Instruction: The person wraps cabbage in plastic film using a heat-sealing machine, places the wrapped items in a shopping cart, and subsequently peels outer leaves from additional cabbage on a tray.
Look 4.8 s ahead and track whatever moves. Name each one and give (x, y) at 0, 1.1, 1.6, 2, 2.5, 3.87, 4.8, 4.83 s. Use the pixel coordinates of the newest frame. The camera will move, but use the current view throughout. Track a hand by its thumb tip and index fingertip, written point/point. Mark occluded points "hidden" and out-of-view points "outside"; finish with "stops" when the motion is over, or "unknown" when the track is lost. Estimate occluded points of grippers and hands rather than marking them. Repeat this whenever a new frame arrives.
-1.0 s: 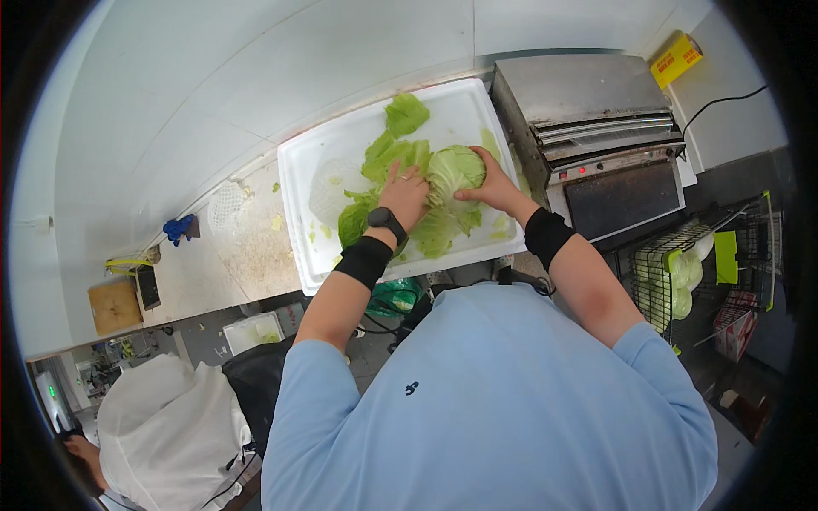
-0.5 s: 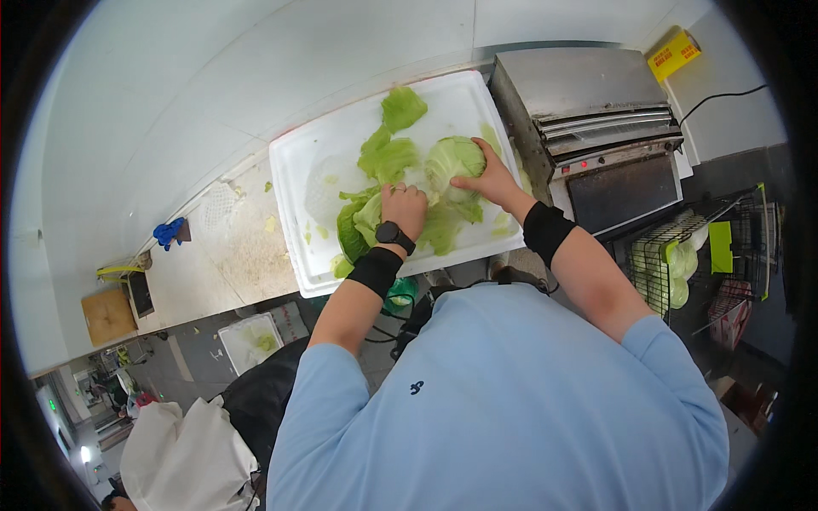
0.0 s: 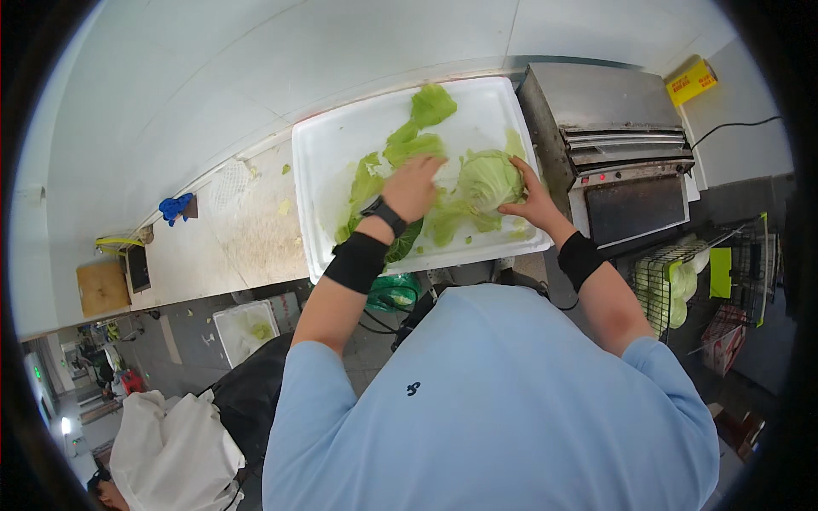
green cabbage head: (489, 180) (481, 194) (481, 194) (484, 200) (470, 187) (476, 189) stops
left hand: (439, 190)/(440, 156) (442, 164)/(439, 161) (456, 184)/(451, 176) (419, 181)/(410, 166) (456, 200)/(459, 166) (411, 183)/(411, 178) (465, 196)/(474, 165) (464, 195)/(474, 165)
right hand: (499, 209)/(508, 160) (489, 218)/(504, 169) (492, 216)/(500, 168) (496, 225)/(499, 176) (474, 214)/(487, 153) (480, 217)/(498, 159) (481, 226)/(499, 162) (483, 225)/(501, 160)

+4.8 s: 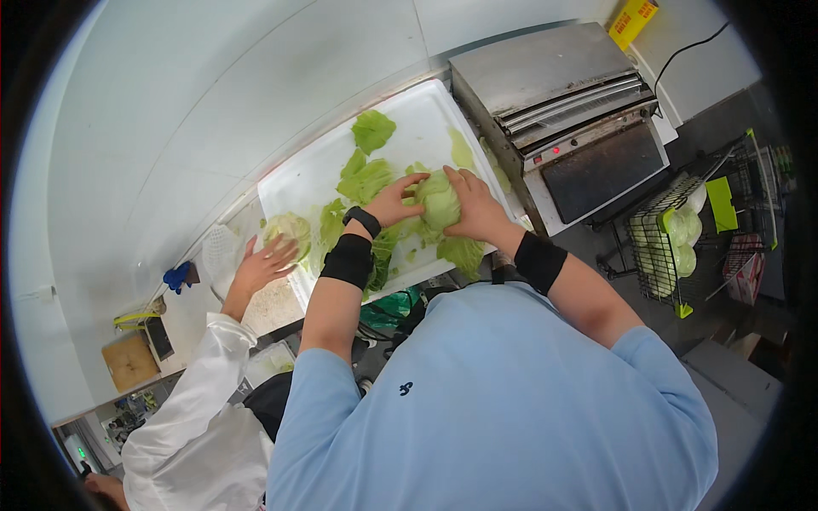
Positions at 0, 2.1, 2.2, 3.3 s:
green cabbage head: (438, 199) (452, 176) (453, 177) (452, 127)
left hand: (423, 208)/(427, 176) (422, 204)/(419, 176) (426, 206)/(423, 176) (378, 188)/(356, 182)
right hand: (449, 232)/(449, 165) (450, 189)/(467, 150) (450, 189)/(467, 150) (497, 121)/(462, 117)

